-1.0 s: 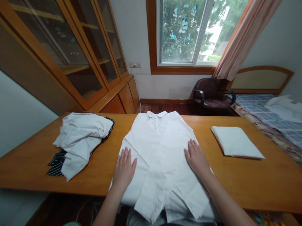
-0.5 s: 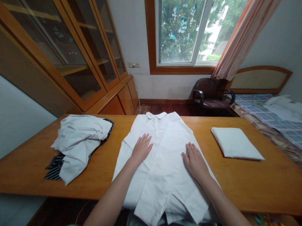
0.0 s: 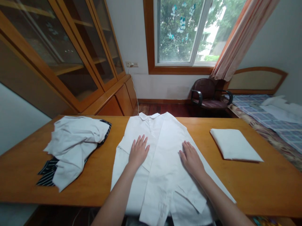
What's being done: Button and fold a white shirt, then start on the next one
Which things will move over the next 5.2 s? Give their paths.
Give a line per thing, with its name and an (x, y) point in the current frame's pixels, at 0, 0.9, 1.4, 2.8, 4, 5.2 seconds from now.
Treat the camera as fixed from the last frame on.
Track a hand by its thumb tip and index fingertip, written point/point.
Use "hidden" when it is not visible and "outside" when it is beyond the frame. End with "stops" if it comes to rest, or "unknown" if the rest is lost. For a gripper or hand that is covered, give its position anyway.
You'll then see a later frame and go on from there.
white long-sleeved shirt: (162, 163) (161, 162) (162, 162) (162, 156) stops
left hand: (148, 146)/(148, 138) (154, 173)/(151, 159) (148, 141)/(149, 134) (147, 139)/(146, 132) unknown
right hand: (180, 152)/(182, 144) (175, 134)/(172, 130) (175, 156)/(177, 147) (166, 140)/(168, 131) (160, 144)/(162, 135) (163, 146)/(166, 136)

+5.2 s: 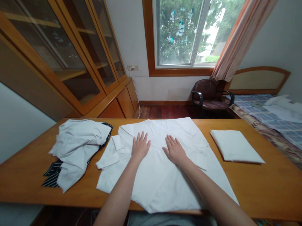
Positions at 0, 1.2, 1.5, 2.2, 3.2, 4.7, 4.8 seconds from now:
right hand: (163, 148)/(166, 138) (169, 144)/(171, 135) (170, 146)/(173, 137) (190, 143)/(191, 136) stops

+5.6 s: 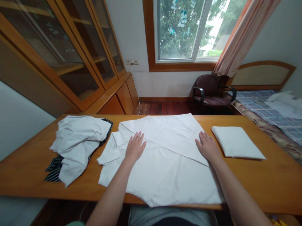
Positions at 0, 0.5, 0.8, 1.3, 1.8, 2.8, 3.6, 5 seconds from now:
left hand: (144, 142)/(144, 134) (138, 141)/(135, 133) (137, 140)/(135, 133) (137, 140)/(137, 135) (119, 150)/(118, 144) (110, 151)/(102, 139) (134, 159)/(138, 151) (142, 128)/(143, 123)
right hand: (197, 140)/(200, 134) (167, 148)/(168, 139) (174, 150)/(175, 140) (196, 148)/(196, 140) (197, 148)/(198, 140) (197, 147)/(198, 140) (197, 147)/(198, 140) (143, 161)/(145, 162)

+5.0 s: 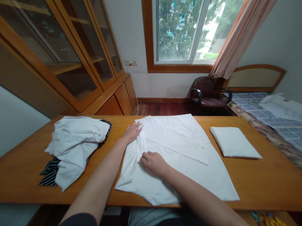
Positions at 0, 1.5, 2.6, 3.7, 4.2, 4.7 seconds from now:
white long-sleeved shirt: (168, 154) (169, 155) (169, 154) (168, 155) (159, 153) (162, 154)
left hand: (141, 129)/(142, 124) (140, 124)/(142, 121) (146, 132)/(146, 126) (132, 143)/(126, 135) (124, 141)/(120, 129) (134, 136)/(140, 124)
right hand: (143, 162)/(145, 163) (145, 165)/(144, 165) (138, 196)/(133, 190) (190, 156)/(185, 149) (184, 153)/(179, 145) (187, 152)/(183, 145)

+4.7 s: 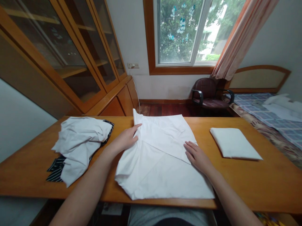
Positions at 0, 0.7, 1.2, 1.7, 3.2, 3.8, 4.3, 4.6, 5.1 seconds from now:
white long-sleeved shirt: (162, 154) (168, 153) (168, 153) (169, 153) (157, 154) stops
left hand: (135, 136)/(141, 124) (156, 143)/(158, 139) (150, 143)/(152, 140) (173, 137)/(170, 138) (132, 136)/(132, 130) (131, 124)/(133, 122) (131, 122)/(130, 122) (130, 127)/(131, 122) (123, 155)/(124, 147)
right hand: (187, 153)/(183, 145) (182, 150)/(180, 145) (167, 154)/(170, 142) (167, 156)/(167, 145) (173, 164)/(168, 162) stops

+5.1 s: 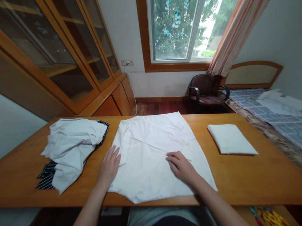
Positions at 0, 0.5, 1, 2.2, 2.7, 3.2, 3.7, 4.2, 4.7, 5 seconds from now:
white long-sleeved shirt: (155, 153) (157, 154) (159, 154) (168, 152) (170, 152) (170, 147) (170, 147) (170, 147) (167, 151) (166, 153)
right hand: (171, 163)/(165, 160) (171, 162)/(166, 161) (171, 162)/(166, 161) (154, 150)/(157, 137) (159, 148)/(160, 136) (158, 145)/(162, 132) (159, 155)/(156, 145) (161, 179)/(155, 172) (162, 187)/(153, 183) (164, 188)/(154, 187)

